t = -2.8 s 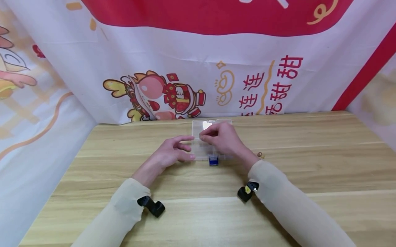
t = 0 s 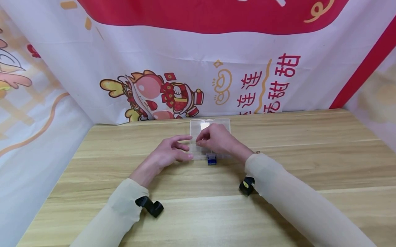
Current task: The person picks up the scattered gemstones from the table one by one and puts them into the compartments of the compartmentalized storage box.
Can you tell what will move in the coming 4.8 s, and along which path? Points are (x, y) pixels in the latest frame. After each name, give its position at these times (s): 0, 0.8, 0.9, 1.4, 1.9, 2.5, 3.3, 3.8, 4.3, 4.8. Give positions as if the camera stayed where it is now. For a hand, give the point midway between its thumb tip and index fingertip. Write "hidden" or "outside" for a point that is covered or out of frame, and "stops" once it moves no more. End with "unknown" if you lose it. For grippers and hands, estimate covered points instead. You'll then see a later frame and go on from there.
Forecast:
right hand: (194, 143) (194, 141) (194, 140) (208, 135) (230, 137) (250, 141) (254, 152) (254, 155) (255, 155) (252, 146)

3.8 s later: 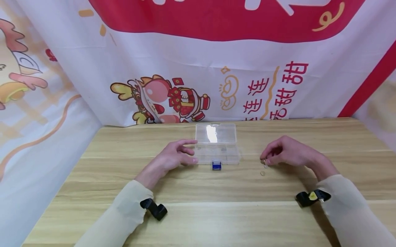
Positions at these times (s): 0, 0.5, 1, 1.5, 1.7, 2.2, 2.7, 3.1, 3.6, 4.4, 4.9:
brown gemstone: (262, 161) (263, 160) (260, 152) (255, 145) (254, 145) (251, 144) (249, 143) (245, 145) (238, 144) (230, 150) (231, 152)
right hand: (259, 161) (261, 161) (257, 152) (253, 146) (252, 146) (247, 144) (245, 143) (241, 145) (236, 145) (228, 151) (229, 154)

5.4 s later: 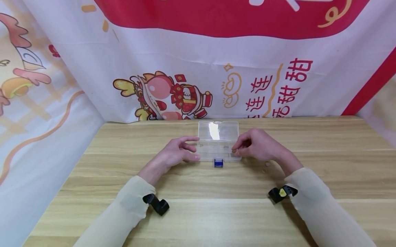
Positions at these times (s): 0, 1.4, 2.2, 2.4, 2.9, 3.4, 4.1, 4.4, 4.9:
right hand: (232, 152) (230, 153) (230, 154) (230, 154) (230, 153) (231, 152) (251, 153) (260, 154) (264, 159)

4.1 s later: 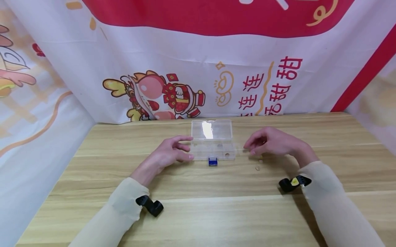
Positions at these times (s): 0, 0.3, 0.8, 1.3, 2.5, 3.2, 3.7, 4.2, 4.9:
yellow gemstone: (260, 157) (260, 157) (260, 157) (259, 156) (245, 142) (237, 141) (232, 142) (227, 142) (223, 146)
right hand: (244, 151) (253, 152) (257, 157) (255, 156) (243, 143) (234, 141) (229, 143) (224, 143) (220, 146)

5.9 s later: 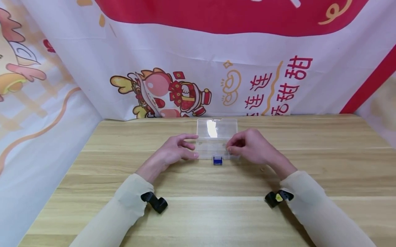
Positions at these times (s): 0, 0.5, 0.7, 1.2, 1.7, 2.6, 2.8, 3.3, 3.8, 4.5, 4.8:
right hand: (224, 149) (223, 150) (223, 151) (223, 151) (223, 151) (225, 148) (228, 148) (240, 146) (243, 144) (258, 156) (261, 161)

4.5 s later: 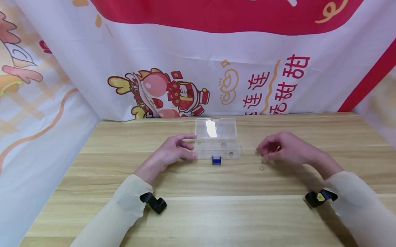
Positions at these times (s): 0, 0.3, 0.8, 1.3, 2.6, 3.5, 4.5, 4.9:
small clear gemstone: (264, 161) (264, 161) (264, 161) (261, 160) (230, 143) (216, 145) (211, 148) (210, 149)
right hand: (257, 155) (259, 160) (260, 162) (258, 161) (228, 145) (213, 148) (209, 149) (208, 149)

